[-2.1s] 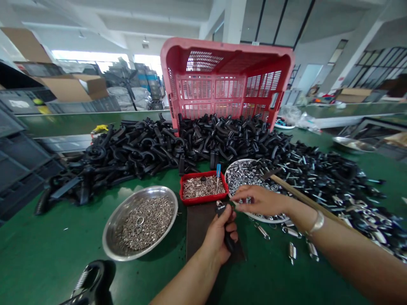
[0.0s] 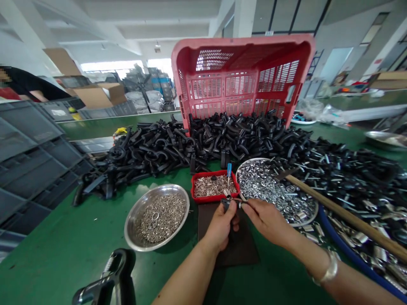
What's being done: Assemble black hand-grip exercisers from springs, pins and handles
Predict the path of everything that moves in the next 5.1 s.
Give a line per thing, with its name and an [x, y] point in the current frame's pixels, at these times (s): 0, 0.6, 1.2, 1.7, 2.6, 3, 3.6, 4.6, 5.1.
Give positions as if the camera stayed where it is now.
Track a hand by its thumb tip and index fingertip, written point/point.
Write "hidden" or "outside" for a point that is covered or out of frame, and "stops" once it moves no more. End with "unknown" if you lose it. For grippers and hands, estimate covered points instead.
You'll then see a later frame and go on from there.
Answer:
black grip handle with adjuster slot: [230, 220] [224, 211] [225, 210] [226, 226] [220, 222] [220, 222] [224, 221] stops
steel coil spring: [227, 194] [222, 201] [224, 196] [236, 219] [236, 219] [236, 219] [236, 219] [237, 219] [235, 216]
wooden-handled hammer: [331, 206] [331, 206] [331, 206] [331, 206] [312, 185] [314, 188] [309, 196] [281, 223] [276, 225]
left hand: [236, 201]/[237, 206] [231, 198]/[231, 206] [237, 202]/[234, 207] [236, 248]/[225, 225] [211, 185]/[211, 182] [223, 202]/[226, 199] [225, 208]/[223, 209] [235, 240]/[222, 212] [237, 236]/[220, 215]
right hand: [244, 207]/[244, 215] [238, 204]/[239, 203] [241, 205]/[241, 218] [237, 221]/[232, 216] [314, 194]/[321, 190] [316, 202]/[323, 194] [308, 209]/[313, 199] [281, 228]/[271, 206] [272, 226]/[257, 209]

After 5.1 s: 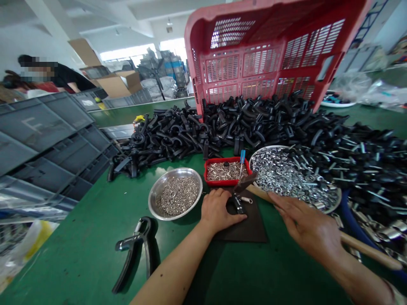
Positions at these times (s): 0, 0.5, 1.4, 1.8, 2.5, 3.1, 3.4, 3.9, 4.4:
black grip handle with adjuster slot: [235, 202] [233, 206] [236, 212] [233, 209] [233, 218] [237, 219] [254, 212] [259, 210] [253, 219]
black grip handle with curved head: hidden hidden hidden hidden hidden [167, 152] [231, 177] [232, 184] [236, 198]
steel coil spring: [246, 200] [246, 202] [246, 189] [243, 190] [242, 193] [244, 194] [261, 191] [259, 193] [251, 202]
wooden-handled hammer: [289, 210] [288, 215] [331, 194] stops
left hand: [247, 217]/[232, 198] [246, 218]/[231, 198] [195, 163]/[193, 162] [190, 155]/[187, 153] unknown
right hand: [285, 211]/[270, 195] [283, 212]/[263, 197] [239, 189]/[241, 194] [236, 193]/[237, 197] [235, 198]/[236, 199] [237, 197]/[238, 198] [248, 195]/[252, 195] [250, 195]/[254, 196] [243, 204]/[243, 202]

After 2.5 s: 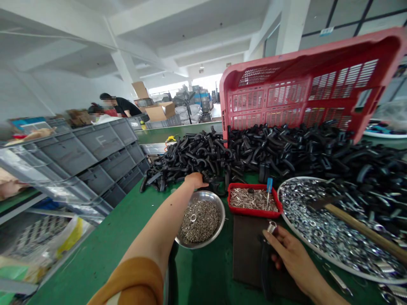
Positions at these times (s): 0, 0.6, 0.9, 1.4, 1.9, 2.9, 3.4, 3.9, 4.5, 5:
black grip handle with adjuster slot: [266, 256] [273, 258] [303, 257] [312, 254] [297, 262] [280, 255] [274, 253] stops
black grip handle with curved head: hidden [195, 172] [258, 206] [260, 215] [265, 232] [268, 233] [256, 232] stops
steel coil spring: [272, 227] [274, 229] [296, 230] [294, 232] [283, 240] [280, 242] stops
right hand: [263, 232]/[263, 233] [266, 231]/[266, 233] [281, 231]/[284, 232] [283, 231]/[288, 234] [274, 241]/[273, 238] [266, 202]/[263, 204] [261, 198]/[260, 198] [275, 208]/[274, 211] [295, 236]/[287, 235] [292, 236]/[284, 232]

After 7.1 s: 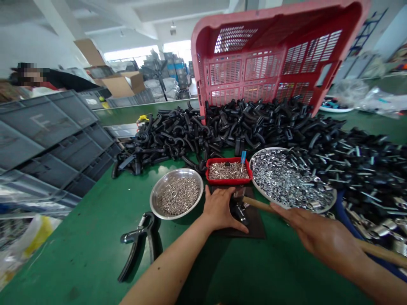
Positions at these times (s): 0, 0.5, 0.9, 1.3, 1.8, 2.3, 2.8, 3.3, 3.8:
black grip handle with adjuster slot: [238, 213] [241, 213] [240, 201] [238, 187] [228, 189] [219, 189] stops
black grip handle with curved head: [235, 198] [226, 196] [237, 205] [236, 207] [234, 211] [232, 212] [231, 213] [228, 216] [232, 211]
steel coil spring: [245, 204] [246, 202] [248, 201] [244, 190] [240, 193] stops
wooden-handled hammer: [323, 186] [324, 187] [315, 194] stops
small blue-handled screwdriver: [243, 158] [243, 158] [243, 158] [243, 158] [244, 156] [245, 150] [254, 180] [244, 185] [251, 156]
left hand: [250, 233]/[236, 187] [246, 228]/[238, 200] [244, 209]/[238, 200] [237, 194]/[232, 197] [230, 194]/[222, 183] [229, 194]/[223, 183] [228, 193]/[224, 183] [228, 193]/[224, 183] [223, 188]/[221, 180]

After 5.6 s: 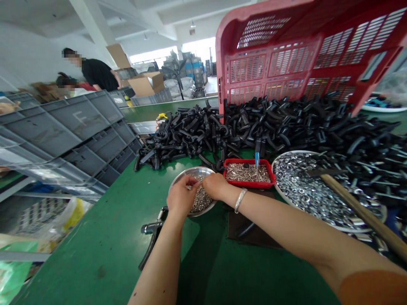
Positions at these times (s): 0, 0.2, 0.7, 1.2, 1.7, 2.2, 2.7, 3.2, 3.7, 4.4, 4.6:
black grip handle with curved head: [245, 228] [245, 228] [245, 228] [254, 218] [253, 219] [252, 220] stops
steel coil spring: hidden hidden hidden [260, 198] [259, 198] [258, 197] [256, 196] [253, 193] stops
left hand: [198, 183]/[196, 183] [197, 182]/[194, 185] [219, 190]/[218, 190] [249, 202]/[246, 201] [249, 202]/[244, 201] [248, 202]/[244, 201] [257, 201]/[253, 205] [257, 197]/[252, 206] [245, 199]/[248, 198] stops
right hand: [204, 188]/[205, 188] [204, 190]/[207, 187] [226, 182]/[223, 184] [270, 196]/[267, 197] [269, 195]/[268, 196] [267, 196]/[265, 197] [257, 201]/[252, 200] [259, 200]/[257, 201] [260, 202]/[258, 202] [258, 198]/[254, 193] [257, 200]/[252, 195]

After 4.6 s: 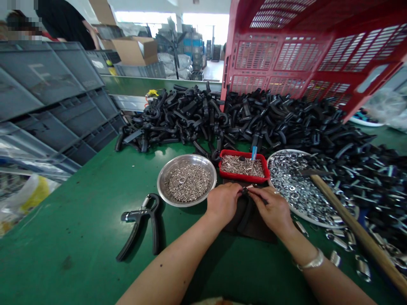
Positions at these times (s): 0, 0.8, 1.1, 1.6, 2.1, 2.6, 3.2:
black grip handle with curved head: [246, 215] [242, 217] [242, 217] [252, 216] [256, 214] [257, 212] [258, 208]
steel coil spring: [250, 188] [248, 188] [249, 188] [255, 188] [259, 188] [260, 188] [248, 186]
wooden-handled hammer: [342, 212] [342, 212] [342, 212] [342, 212] [342, 212] [347, 212] [349, 232]
left hand: [240, 194]/[241, 191] [238, 193]/[238, 194] [236, 193]/[237, 193] [246, 191]/[245, 192] [247, 194]/[246, 194] [248, 199]/[252, 192] [247, 221]/[256, 199]
right hand: [253, 194]/[248, 189] [249, 198]/[243, 196] [249, 200]/[241, 192] [264, 214]/[254, 194] [266, 216]/[256, 195] [334, 210]/[341, 205] [357, 254]/[348, 226]

